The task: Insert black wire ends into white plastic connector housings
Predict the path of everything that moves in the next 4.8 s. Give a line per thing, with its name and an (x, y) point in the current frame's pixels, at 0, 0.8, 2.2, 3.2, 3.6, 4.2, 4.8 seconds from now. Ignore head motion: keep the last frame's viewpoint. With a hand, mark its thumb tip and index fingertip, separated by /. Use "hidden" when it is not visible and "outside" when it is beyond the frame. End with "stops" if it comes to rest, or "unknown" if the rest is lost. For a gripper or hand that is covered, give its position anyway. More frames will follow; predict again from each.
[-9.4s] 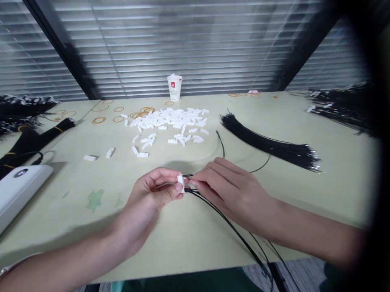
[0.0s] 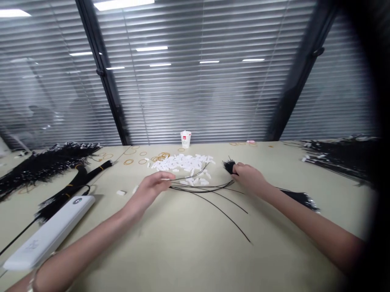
white connector housing with black wires: (169, 182) (165, 175) (193, 230) stops
thin black wire: (268, 187) (282, 172) (232, 218) (227, 229) (230, 230) (237, 225) (239, 224)
left hand: (172, 183)/(176, 180) (169, 178)/(166, 170) (196, 230)/(195, 227) (197, 231)/(195, 228) (197, 231)/(195, 229) (198, 242)/(194, 232) (201, 241)/(194, 233)
right hand: (232, 174)/(236, 172) (251, 149)/(250, 147) (209, 228)/(199, 216) (210, 227)/(212, 234) (207, 227)/(213, 239) (206, 233)/(213, 246) (207, 231)/(213, 247)

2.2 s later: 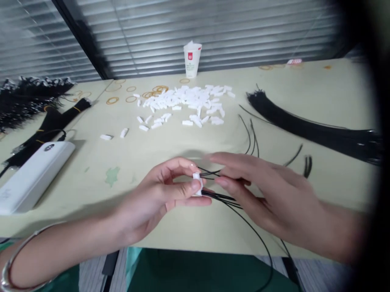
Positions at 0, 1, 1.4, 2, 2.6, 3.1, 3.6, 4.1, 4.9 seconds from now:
thin black wire: (277, 170) (259, 185) (263, 185) (275, 177) (277, 175) (275, 184) (268, 182) (267, 183) (272, 185)
left hand: (203, 183)/(200, 178) (203, 184)/(201, 181) (204, 184)/(201, 181) (205, 195)/(198, 184) (208, 193)/(198, 184) (201, 178)/(194, 174) (206, 182)/(197, 177) (204, 186)/(200, 180) (205, 187)/(202, 181)
right hand: (224, 181)/(209, 166) (226, 180)/(228, 188) (221, 179)/(228, 193) (217, 185)/(225, 199) (218, 182)/(224, 199) (228, 179)/(227, 185) (225, 181)/(226, 188) (228, 183)/(226, 188) (226, 182)/(231, 195)

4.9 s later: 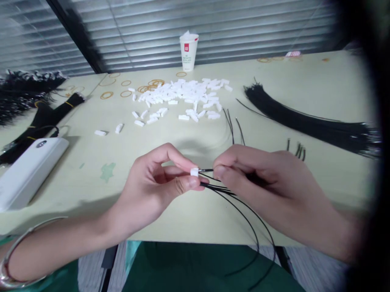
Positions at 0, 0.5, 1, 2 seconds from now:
thin black wire: (265, 176) (266, 175) (269, 169) (268, 166)
right hand: (220, 174)/(225, 187) (219, 178)/(225, 188) (221, 183)/(227, 196) (215, 185)/(222, 199)

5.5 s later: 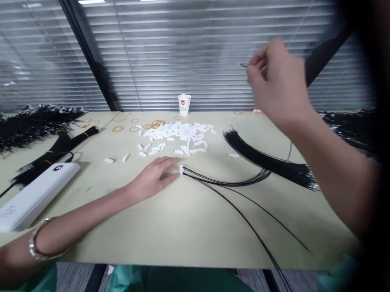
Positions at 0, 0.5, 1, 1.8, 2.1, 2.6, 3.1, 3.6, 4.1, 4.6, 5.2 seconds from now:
white connector housing with black wires: (181, 170) (183, 173) (183, 181) (191, 199) (191, 199) (191, 200) (191, 198) (189, 196) (192, 200) stops
thin black wire: (291, 144) (279, 170) (259, 210) (262, 198) (261, 207) (260, 206) hidden hidden hidden hidden hidden
thin black wire: hidden hidden hidden hidden hidden hidden hidden hidden (269, 161) (274, 158) (271, 208)
left hand: (179, 176)/(185, 161) (186, 177)/(185, 177) (188, 184)/(184, 181) (194, 201)/(192, 197) (194, 201)/(192, 197) (194, 204)/(194, 202) (194, 201)/(192, 200) (193, 196)/(190, 196) (194, 200)/(193, 197) stops

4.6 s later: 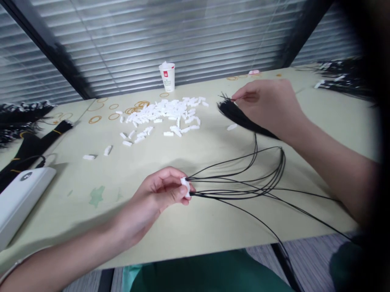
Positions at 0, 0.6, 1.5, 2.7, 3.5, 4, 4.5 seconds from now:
white connector housing with black wires: (185, 187) (186, 185) (183, 185) (182, 185) (181, 186) (169, 170) (142, 141)
thin black wire: (277, 122) (286, 186) (258, 178) (257, 180) (264, 186) hidden hidden
left hand: (190, 187)/(188, 184) (189, 186)/(187, 181) (185, 186)/(185, 181) (183, 185)/(181, 183) (186, 190)/(185, 189) (171, 171)/(173, 165) (143, 139)/(147, 136)
right hand: (240, 101)/(234, 102) (213, 180)/(192, 184) (201, 179)/(198, 181) (202, 179)/(201, 182) (198, 185)/(198, 187) (193, 183)/(188, 167) (193, 168)/(197, 169)

